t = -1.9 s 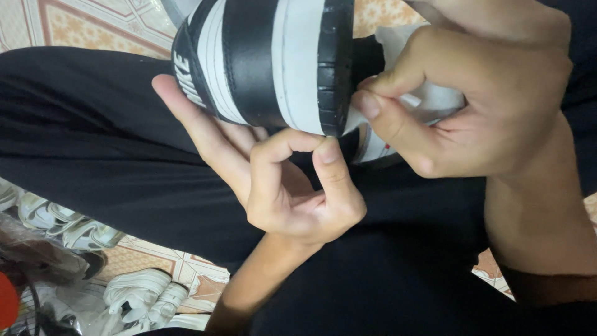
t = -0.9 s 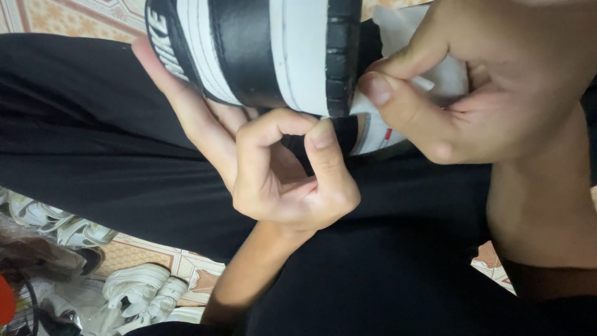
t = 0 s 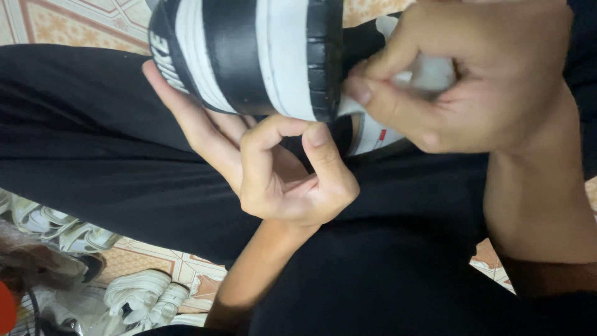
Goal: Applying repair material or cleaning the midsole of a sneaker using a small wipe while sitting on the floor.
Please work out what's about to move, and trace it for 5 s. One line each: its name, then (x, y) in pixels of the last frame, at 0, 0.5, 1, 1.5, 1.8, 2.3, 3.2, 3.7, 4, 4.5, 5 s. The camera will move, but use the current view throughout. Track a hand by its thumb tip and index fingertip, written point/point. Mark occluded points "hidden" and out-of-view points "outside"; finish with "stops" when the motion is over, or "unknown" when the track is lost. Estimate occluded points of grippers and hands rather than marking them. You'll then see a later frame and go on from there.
black and white Nike sneaker: (250, 54) (268, 31) (263, 25) (266, 23) (266, 24) (265, 16) (264, 8) (271, 11) (273, 13) (268, 24) (261, 26)
small white wipe: (422, 79) (358, 113) (342, 106) (346, 104) (347, 103) (388, 88) (368, 92) (369, 103) (371, 98) (368, 102) (334, 103)
left hand: (319, 112)/(311, 116) (325, 128)/(319, 128) (306, 113)/(300, 120) (315, 108)/(307, 113) (317, 103)/(308, 110) (311, 107)/(302, 110) (296, 107)/(302, 106) (293, 113)/(297, 112) (306, 116)/(307, 116) (295, 109)/(293, 108) (305, 113)/(296, 114)
right hand: (350, 69)/(391, 82) (362, 113)/(385, 103) (349, 95)/(383, 87) (347, 91)/(389, 89) (346, 91)/(388, 88) (330, 90)/(386, 95) (319, 85)/(352, 92) (323, 93)/(356, 102) (328, 85)/(361, 96) (320, 95)/(347, 100) (335, 92)/(363, 93)

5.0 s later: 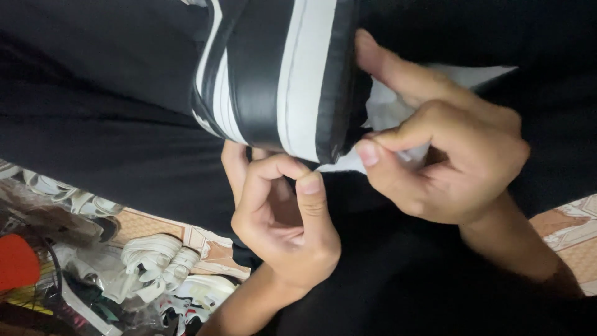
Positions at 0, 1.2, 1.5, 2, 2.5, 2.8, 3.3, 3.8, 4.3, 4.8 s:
black and white Nike sneaker: (278, 70) (265, 84) (268, 69) (271, 69) (270, 67) (283, 50) (294, 51) (299, 58) (303, 59) (308, 60)
small white wipe: (353, 162) (350, 178) (348, 173) (345, 171) (347, 174) (354, 180) (358, 172) (356, 166) (362, 164) (362, 161)
left hand: (321, 173)/(312, 174) (314, 209)/(309, 210) (309, 198)/(304, 200) (307, 188)/(299, 191) (310, 186)/(305, 188) (312, 189)/(308, 190) (316, 176)/(313, 182) (312, 172)/(310, 178) (326, 178)/(312, 156) (351, 169)/(340, 162)
right hand: (354, 144)/(386, 153) (358, 148)/(391, 162) (361, 146)/(394, 163) (358, 144)/(389, 158) (355, 148)/(392, 164) (362, 167)/(393, 178) (371, 160)/(399, 172) (368, 151)/(395, 163) (369, 151)/(392, 163) (369, 165)/(384, 165)

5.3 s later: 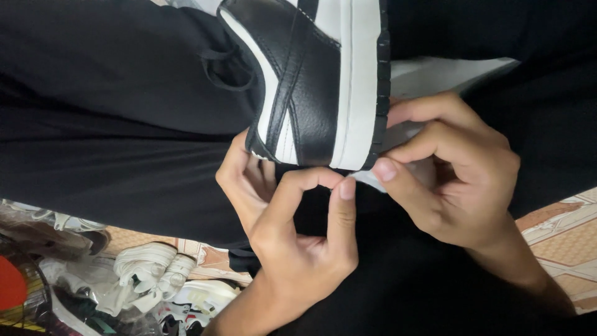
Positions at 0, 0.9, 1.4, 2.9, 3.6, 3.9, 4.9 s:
black and white Nike sneaker: (319, 77) (317, 79) (309, 79) (336, 27) (316, 56) (301, 78) hidden
small white wipe: (373, 179) (370, 177) (364, 179) (387, 157) (385, 189) (384, 213) (266, 240)
left hand: (355, 182)/(346, 182) (356, 172)/(342, 173) (341, 171)/(331, 177) (356, 154)/(346, 167) unknown
right hand: (372, 168)/(394, 168) (370, 156)/(394, 161) (363, 163)/(387, 164) (395, 138)/(405, 140) unknown

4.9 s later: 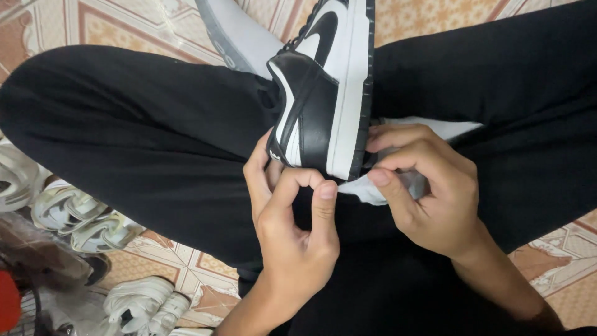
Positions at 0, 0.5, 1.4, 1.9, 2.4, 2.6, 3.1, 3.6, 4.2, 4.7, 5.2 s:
black and white Nike sneaker: (325, 86) (323, 85) (319, 92) (322, 89) (327, 89) (331, 87) (331, 88) (328, 88) (351, 106) (347, 118) (344, 128)
small white wipe: (368, 189) (352, 181) (350, 179) (346, 175) (350, 178) (344, 176) (347, 177) (348, 178) (338, 197) (365, 194) (378, 188)
left hand: (334, 182)/(328, 193) (322, 168)/(315, 178) (316, 164)/(313, 175) (323, 162)/(318, 169) (321, 163)/(318, 176) (314, 160)/(309, 167) (317, 160)/(312, 167) (330, 165)/(325, 177) (327, 142)/(274, 69) unknown
right hand: (367, 174)/(382, 171) (354, 167)/(372, 167) (346, 164)/(360, 166) (348, 168)/(360, 163) (352, 167)/(363, 166) (349, 171)/(363, 169) (350, 170)/(363, 170) (349, 173)/(365, 170) (346, 197)/(363, 196) (362, 196)/(375, 201) (367, 184)/(379, 177)

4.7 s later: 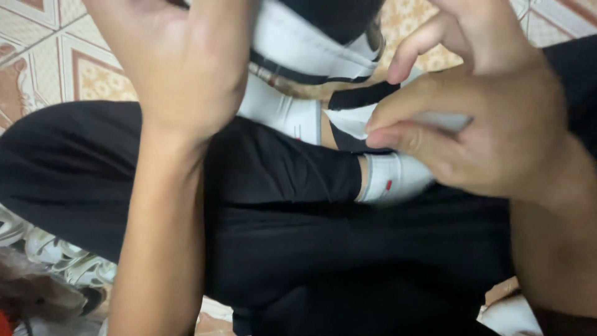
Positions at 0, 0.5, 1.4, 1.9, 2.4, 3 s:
black and white Nike sneaker: outside (310, 19) outside outside outside outside
small white wipe: (362, 121) (375, 103) (374, 56) (366, 57) (354, 79) (367, 82)
right hand: (361, 129)/(376, 124) (360, 101)/(373, 86) (380, 47)/(390, 40) (365, 40)/(385, 38) (362, 53)/(382, 49) (380, 48)/(399, 51)

